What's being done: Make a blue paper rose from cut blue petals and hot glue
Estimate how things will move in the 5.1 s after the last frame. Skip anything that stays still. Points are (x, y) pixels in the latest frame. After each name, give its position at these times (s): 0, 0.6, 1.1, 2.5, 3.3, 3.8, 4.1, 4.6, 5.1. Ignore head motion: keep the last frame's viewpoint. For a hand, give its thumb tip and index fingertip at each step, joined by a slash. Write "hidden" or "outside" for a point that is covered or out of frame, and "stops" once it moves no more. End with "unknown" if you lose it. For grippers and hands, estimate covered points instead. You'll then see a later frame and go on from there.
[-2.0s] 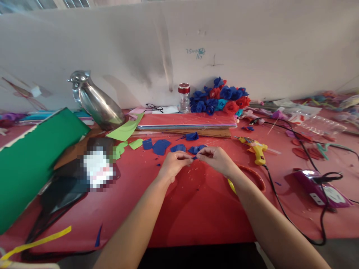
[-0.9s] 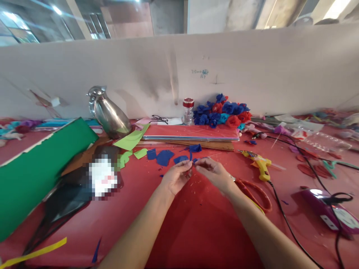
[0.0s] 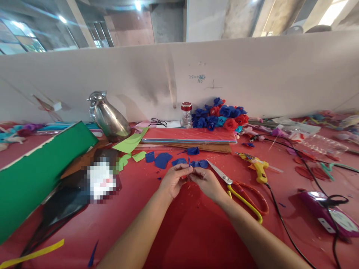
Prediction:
thin stem with rolled blue paper bud: (190, 164) (188, 166) (189, 164) (186, 160) (172, 151) (180, 154) (181, 154) (183, 157) (177, 156)
left hand: (194, 170)/(188, 169) (193, 169)/(186, 170) (194, 168)/(191, 167) (192, 167)/(189, 166) (179, 158)/(177, 158) (186, 162)/(184, 161) (187, 163)/(186, 162) (188, 163)/(186, 164) (192, 166)/(189, 164)
right hand: (189, 175)/(186, 179) (187, 178)/(185, 179) (188, 176)/(186, 178) (189, 176)/(186, 177) (206, 170)/(203, 167) (221, 164)/(218, 159) (208, 168)/(204, 163) (208, 161)/(207, 162) (198, 168)/(196, 168)

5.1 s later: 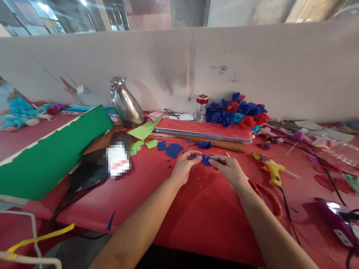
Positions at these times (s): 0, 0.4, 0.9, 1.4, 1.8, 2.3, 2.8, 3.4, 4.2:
thin stem with rolled blue paper bud: (190, 147) (195, 152) (189, 148) (202, 153) (208, 155) (208, 156) (200, 150) (200, 151) (191, 151)
blue paper petal: (206, 160) (206, 161) (205, 159) (216, 155) (215, 156) (214, 155) (211, 158) (207, 161) (204, 168)
yellow hot glue gun: (273, 170) (273, 170) (273, 170) (273, 170) (273, 170) (273, 170) (273, 170) (273, 170) (282, 164)
left hand: (204, 158)/(201, 156) (207, 163)/(205, 161) (203, 158)/(201, 158) (204, 155)/(207, 162) (208, 159)/(210, 164) (209, 161)/(210, 168) (206, 159)/(205, 158) (209, 165)/(204, 164) (206, 166)/(200, 165)
right hand: (209, 161)/(207, 162) (206, 164)/(206, 164) (204, 162)/(205, 161) (216, 155)/(216, 155) (215, 155)/(214, 156) (214, 156)/(212, 158) (211, 158)/(209, 159) (208, 168)/(205, 159) (272, 170)/(279, 172)

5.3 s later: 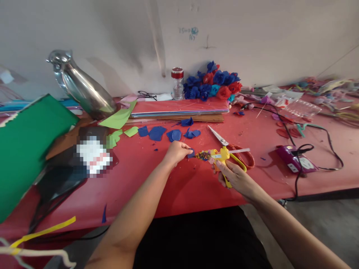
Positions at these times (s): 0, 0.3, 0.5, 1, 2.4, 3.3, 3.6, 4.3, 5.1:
thin stem with rolled blue paper bud: (189, 150) (189, 151) (189, 151) (190, 151) hidden (189, 128) (190, 132) stops
blue paper petal: (191, 155) (191, 155) (191, 155) (191, 155) hidden (196, 128) stops
yellow hot glue gun: (220, 156) (217, 155) (217, 156) (219, 155) hidden (246, 130) stops
left hand: (192, 152)/(192, 152) (192, 152)/(192, 153) (193, 152)/(192, 153) (193, 152)/(192, 153) (194, 144)/(191, 142) (187, 132)/(189, 139) (190, 135)/(191, 141) stops

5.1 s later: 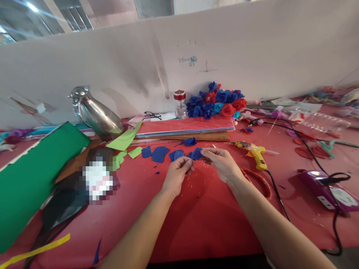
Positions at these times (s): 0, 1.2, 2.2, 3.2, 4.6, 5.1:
right hand: (200, 151)/(199, 154) (200, 151)/(198, 155) (198, 156)/(197, 154) (197, 158)/(196, 157) (197, 158)/(197, 161) (196, 158)/(196, 161)

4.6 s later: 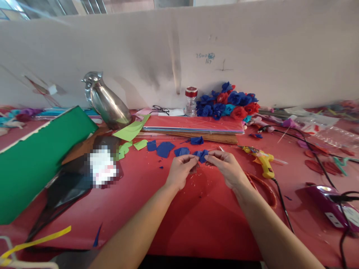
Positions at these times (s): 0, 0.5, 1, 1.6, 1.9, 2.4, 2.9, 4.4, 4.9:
blue paper petal: (203, 155) (202, 155) (202, 155) (202, 155) (203, 156) (202, 156) (202, 155) (194, 151) (192, 154)
left hand: (201, 157)/(199, 163) (199, 158)/(198, 161) (198, 157)/(197, 160) (201, 159)/(199, 159) (202, 161)/(199, 159) (203, 161)/(198, 160) (202, 161)/(199, 160) (197, 157)/(192, 160) (199, 160)/(190, 160)
right hand: (205, 157)/(204, 160) (204, 157)/(203, 160) (204, 157)/(203, 160) (204, 156)/(203, 159) (205, 157)/(204, 159) (204, 157)/(203, 160) (204, 157)/(203, 160) (193, 165)/(189, 165) (192, 168)/(187, 168)

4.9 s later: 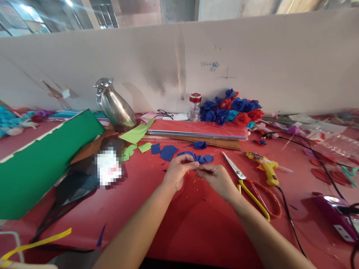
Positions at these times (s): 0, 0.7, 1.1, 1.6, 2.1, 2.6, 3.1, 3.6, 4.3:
thin stem with rolled blue paper bud: (197, 161) (196, 160) (196, 158) (193, 156) (191, 156) (199, 156) (197, 156) (195, 156) (201, 154)
blue paper petal: (196, 158) (195, 156) (196, 154) (193, 153) (190, 154) (199, 152) (196, 152) (197, 154) (201, 150)
left hand: (202, 164)/(194, 164) (203, 164)/(194, 165) (201, 162)/(198, 162) (199, 161)/(192, 164) (198, 161)/(191, 162) (191, 154)/(188, 156) (201, 160)/(201, 161) (198, 159)/(195, 159) (195, 158)/(192, 160)
right hand: (196, 172)/(191, 172) (196, 172)/(190, 170) (196, 171)/(190, 171) (198, 172)/(196, 166) (197, 168)/(196, 167) (198, 168)/(195, 169) (199, 170)/(192, 169) (212, 157)/(206, 160) (200, 166)/(195, 169)

